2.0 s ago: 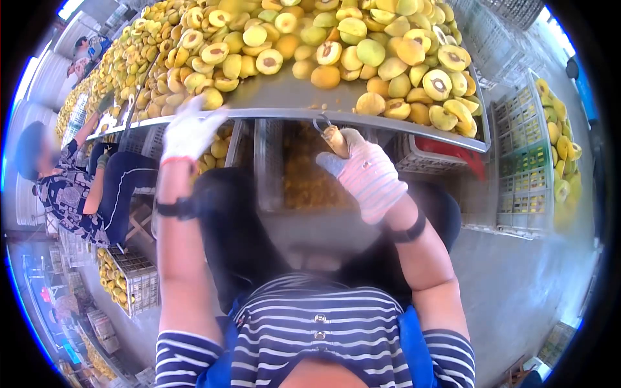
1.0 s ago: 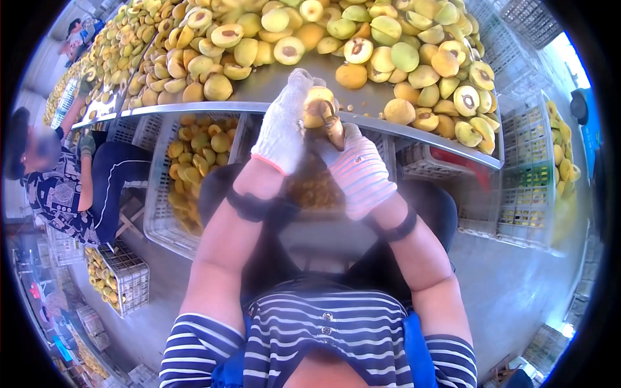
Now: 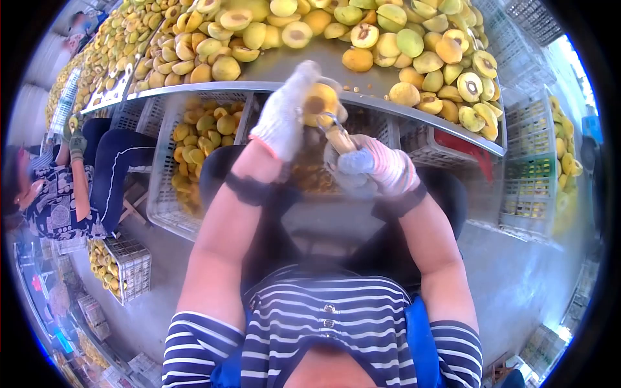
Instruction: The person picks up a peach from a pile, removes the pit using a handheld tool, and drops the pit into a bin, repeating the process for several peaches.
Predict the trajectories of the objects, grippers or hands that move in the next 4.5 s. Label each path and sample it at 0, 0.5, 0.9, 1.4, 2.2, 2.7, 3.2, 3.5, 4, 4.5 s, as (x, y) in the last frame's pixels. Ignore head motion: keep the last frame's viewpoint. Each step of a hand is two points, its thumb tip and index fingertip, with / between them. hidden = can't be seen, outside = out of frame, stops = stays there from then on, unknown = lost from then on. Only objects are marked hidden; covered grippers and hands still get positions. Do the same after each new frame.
wooden-handled pitting tool: (338, 136) (380, 125) (390, 113) (346, 109) (344, 112) (334, 120) (330, 127) (334, 137) (368, 132) (408, 123)
yellow peach half with reddish centre: (364, 36) (364, 36) (347, 61) (320, 98) (327, 97) (329, 98) (333, 107) (343, 116) (186, 141) (232, 123)
left hand: (305, 62)/(329, 87) (350, 57)/(321, 33) (349, 40)/(352, 47) (315, 73)/(328, 71) (341, 96)/(330, 78) (314, 66)/(327, 70) (326, 76)/(337, 81) (344, 83)/(353, 91) (171, 101)/(189, 107) (236, 86)/(226, 86)
right hand: (341, 155)/(336, 159) (368, 141)/(377, 137) (375, 125)/(383, 123) (329, 126)/(344, 117) (337, 127)/(350, 119) (317, 136)/(319, 140) (307, 143)/(307, 142) (317, 153)/(315, 156) (355, 153)/(359, 147) (382, 135)/(386, 130)

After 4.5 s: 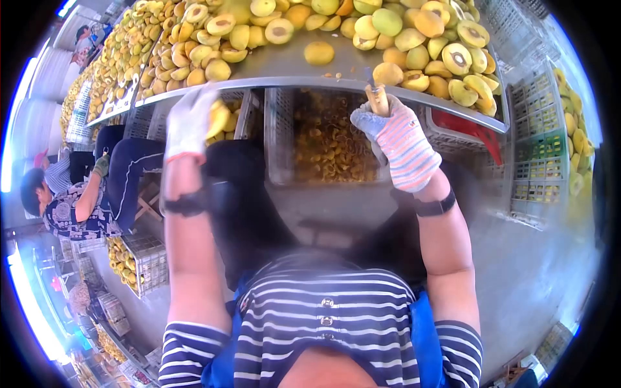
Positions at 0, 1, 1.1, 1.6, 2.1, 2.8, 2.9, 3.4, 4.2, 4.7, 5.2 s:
wooden-handled pitting tool: (377, 99) (324, 97) (319, 100) (321, 96) (311, 110) (304, 113) (305, 112) (333, 156) (315, 93) (288, 101) (326, 143)
orange-yellow peach half: (319, 53) (310, 81) (306, 84) (308, 81) (314, 90) (321, 96) (301, 84) hidden hidden hidden hidden
golden peach half: (387, 75) (387, 75) (387, 75) (387, 75) (387, 75) (387, 75) (387, 75) (387, 75) (297, 74) (297, 81) (190, 112)
left hand: (214, 86)/(210, 86) (292, 51)/(313, 60) (292, 53)/(306, 61) (286, 54)/(304, 60) (284, 54)/(307, 63) (298, 49)/(318, 63) (275, 49)/(304, 61) (355, 57)/(331, 36) (274, 46)/(295, 51) (277, 54)/(291, 59) (188, 85)/(184, 82)
right hand: (350, 114)/(357, 109) (312, 115)/(327, 106) (300, 114)/(313, 107) (318, 123)/(316, 103) (303, 143)/(288, 130) (293, 138)/(290, 136) (292, 141)/(304, 143) (347, 165)/(348, 161) (295, 109)/(304, 97) (270, 118)/(269, 117) (330, 153)/(336, 141)

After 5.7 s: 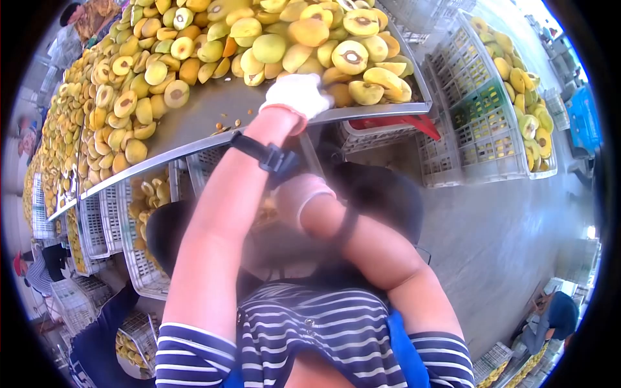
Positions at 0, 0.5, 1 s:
wooden-handled pitting tool: (269, 207) (231, 136) (198, 152)
yellow peach half: (259, 115) (190, 144) (168, 149)
left hand: (331, 97)/(311, 88) (178, 160)/(178, 117) (141, 138)/(163, 124)
right hand: (293, 209)/(291, 201) (207, 161)/(215, 148) (185, 175)/(192, 145)

